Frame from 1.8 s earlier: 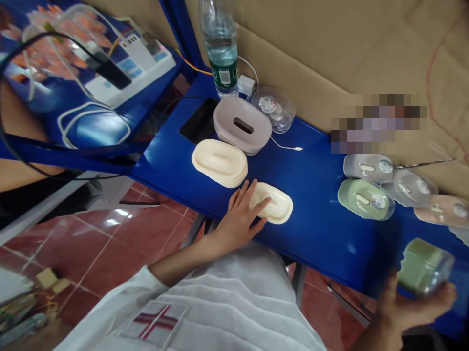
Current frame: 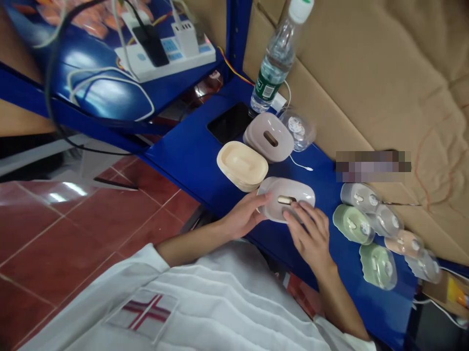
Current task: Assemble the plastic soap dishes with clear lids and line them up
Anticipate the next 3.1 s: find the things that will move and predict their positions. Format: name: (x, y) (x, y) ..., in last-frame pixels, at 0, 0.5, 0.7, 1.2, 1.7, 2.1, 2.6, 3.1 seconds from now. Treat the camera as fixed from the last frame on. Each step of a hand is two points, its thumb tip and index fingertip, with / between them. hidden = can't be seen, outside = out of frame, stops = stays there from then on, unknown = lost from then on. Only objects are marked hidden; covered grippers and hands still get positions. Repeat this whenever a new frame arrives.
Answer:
grey slotted soap dish tray: (287, 200) (272, 199) (265, 205) (276, 198) (275, 206) (271, 220) (269, 217) (266, 214)
clear lid with sticker: (298, 129) (298, 129) (296, 130) (308, 180) (282, 211) (277, 228) (275, 228) (272, 226)
left hand: (275, 192)/(283, 190) (257, 196)/(267, 191) (251, 200)/(260, 193) (265, 179)/(274, 180) (257, 197)/(272, 194) (261, 211)/(273, 213) (262, 212)/(269, 212) (258, 216)/(255, 208)
right hand: (291, 222)/(281, 212) (311, 163)/(310, 144) (293, 143)/(294, 126) (310, 202)/(320, 187) (288, 238)/(295, 230) (271, 243)/(289, 237) (269, 249)/(294, 231) (264, 246)/(284, 231)

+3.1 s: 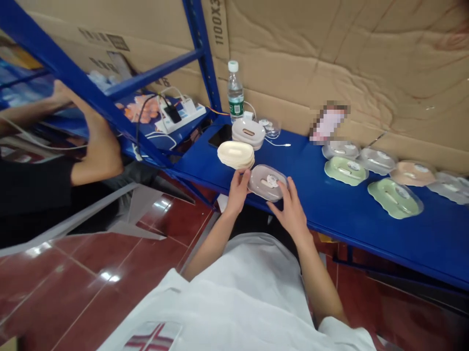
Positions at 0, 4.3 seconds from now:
left hand: (251, 171)/(251, 173) (241, 165)/(239, 152)

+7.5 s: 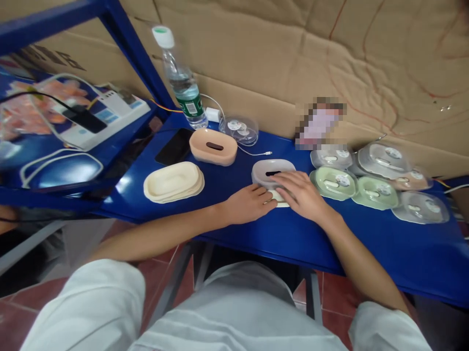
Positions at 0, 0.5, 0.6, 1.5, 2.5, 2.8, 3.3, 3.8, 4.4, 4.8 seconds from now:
grey slotted soap dish tray: (273, 174) (274, 178) (271, 175) (262, 177) (269, 174) (270, 169) (270, 174) (268, 173) (342, 151) (340, 150)
clear lid with sticker: (240, 129) (240, 129) (240, 129) (263, 137) (271, 171) (272, 167) (271, 172) (269, 171) (343, 147) (342, 147)
left hand: (271, 203)/(272, 203) (266, 194)/(276, 185) (266, 193)/(275, 181) (257, 195)/(267, 157) (261, 185)/(266, 155) (263, 186)/(267, 155) (262, 188)/(265, 155) (262, 190)/(265, 156) (261, 183)/(268, 177) (259, 181)/(264, 180)
right hand: (278, 189)/(268, 178) (274, 200)/(265, 190) (275, 197)/(263, 191) (265, 145)/(268, 131) (275, 193)/(280, 170) (277, 187)/(280, 165) (277, 191)/(275, 169) (273, 192)/(276, 165) (341, 165)/(357, 138) (341, 169)/(336, 150)

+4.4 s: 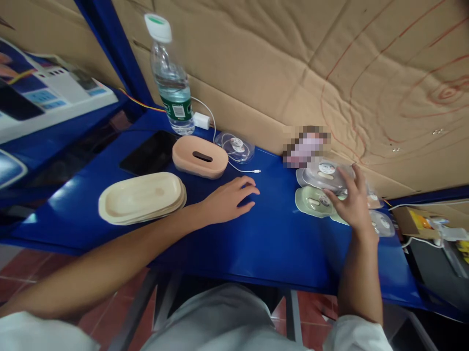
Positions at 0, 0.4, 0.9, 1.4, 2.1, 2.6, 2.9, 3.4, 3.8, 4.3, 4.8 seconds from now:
cream soap dish base: (141, 197) (141, 197) (150, 195) (238, 212) (247, 203) (244, 205) (246, 207) (251, 207) (260, 217) hidden hidden
pink slotted soap dish tray: (200, 156) (200, 156) (200, 156) (200, 156) (202, 156) (203, 157) (240, 181) (211, 159) (259, 200) (255, 205) (254, 204)
clear lid with sticker: (235, 146) (235, 146) (235, 146) (235, 146) (235, 146) (235, 146) (235, 146) (235, 146) (235, 146) (235, 146) (247, 152)
cream soap dish base: hidden hidden hidden (212, 225) (180, 214) stops
left hand: (253, 202)/(259, 195) (250, 199)/(253, 198) (175, 202)/(176, 185) (246, 236)/(245, 221) (202, 176)/(208, 163) (207, 171)/(214, 164) (240, 193)/(247, 190) (217, 175)/(227, 169) (258, 218)/(268, 214) (253, 217)/(268, 204) (251, 158)/(256, 151)
right hand: (324, 188)/(338, 167) (324, 192)/(321, 174) (283, 225)/(267, 217) (264, 241)/(255, 230) (255, 238)/(251, 215) (260, 232)/(259, 208) (263, 227)/(271, 200) (261, 230)/(257, 209) (267, 224)/(270, 200) (265, 226)/(260, 209) (266, 224)/(268, 202)

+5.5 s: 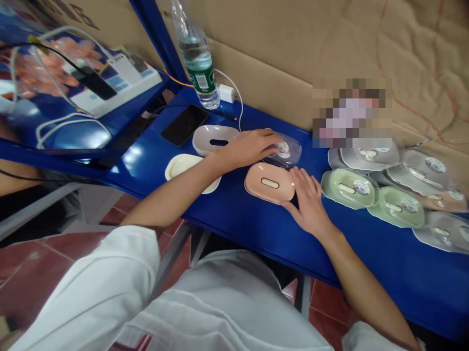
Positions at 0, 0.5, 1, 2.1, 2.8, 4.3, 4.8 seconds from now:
pink slotted soap dish tray: (270, 182) (260, 185) (264, 185) (266, 184) (267, 184) outside outside
clear lid with sticker: (281, 149) (280, 146) (281, 115) (267, 181) (268, 181) outside outside
left hand: (277, 153)/(284, 143) (277, 153)/(287, 138) (269, 136)/(280, 111) (255, 199)/(264, 178) (255, 200)/(262, 176) (247, 189)/(254, 186) (241, 187)/(248, 181)
right hand: (281, 200)/(292, 170) (289, 193)/(291, 168) (290, 193)/(306, 164) (277, 204)/(275, 182) (280, 202)/(277, 179) outside (440, 212)/outside

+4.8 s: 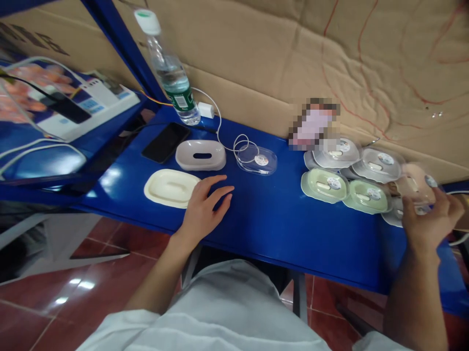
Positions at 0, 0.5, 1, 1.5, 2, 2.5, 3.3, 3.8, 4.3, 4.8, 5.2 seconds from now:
pink slotted soap dish tray: (415, 184) (403, 183) stops
clear lid with sticker: (418, 181) (404, 180) stops
cream soap dish base: (173, 188) (200, 195) (240, 196) (240, 196) (240, 191) (245, 190) hidden hidden hidden hidden hidden
grey slotted soap dish tray: (201, 155) (201, 155) (201, 155) (220, 160) (228, 151) (239, 166) (251, 189) (241, 181) (243, 175) (255, 193) (254, 190)
clear lid with sticker: (256, 160) (256, 160) (256, 160) (260, 167) (259, 161) (259, 161) (259, 161) (270, 171) (258, 172) (245, 185) (243, 182)
left hand: (227, 196)/(232, 189) (217, 210)/(218, 195) (237, 176)/(241, 169) (228, 179)/(236, 153) (230, 168)/(233, 139) (239, 182)/(245, 147) (246, 209)/(264, 179) (233, 194)/(246, 163) (237, 189)/(247, 151) (244, 205)/(263, 172) (245, 204)/(262, 173)

